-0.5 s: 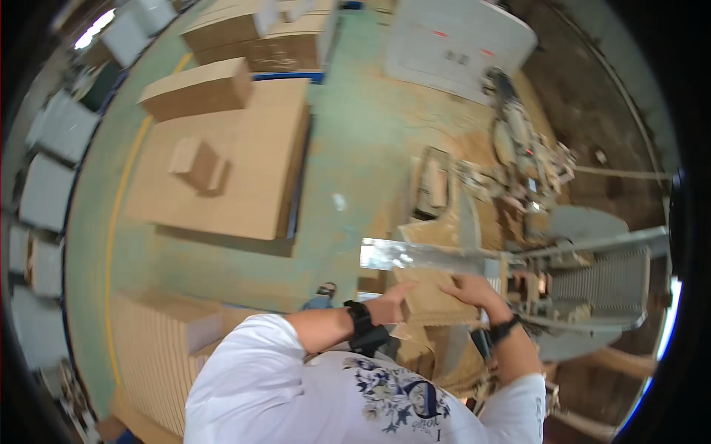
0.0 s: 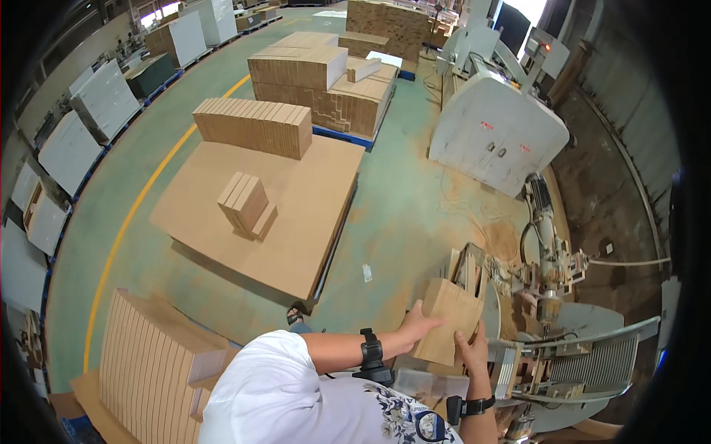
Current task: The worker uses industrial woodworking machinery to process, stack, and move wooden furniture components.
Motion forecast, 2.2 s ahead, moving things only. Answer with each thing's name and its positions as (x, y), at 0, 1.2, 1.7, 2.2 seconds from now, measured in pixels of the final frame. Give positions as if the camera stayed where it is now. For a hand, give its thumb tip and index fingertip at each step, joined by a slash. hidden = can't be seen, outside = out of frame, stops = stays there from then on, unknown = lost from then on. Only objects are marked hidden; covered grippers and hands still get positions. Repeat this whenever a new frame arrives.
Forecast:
small stack of brown fiberboard panels: (448, 320) (267, 223) (265, 231) (265, 235)
left hand: (446, 317)/(433, 306) (266, 233)/(261, 237) (247, 256)/(254, 263) (270, 250)/(265, 250)
right hand: (456, 335)/(478, 319) (283, 219)/(272, 224) (282, 214)/(276, 225) (273, 202)/(272, 218)

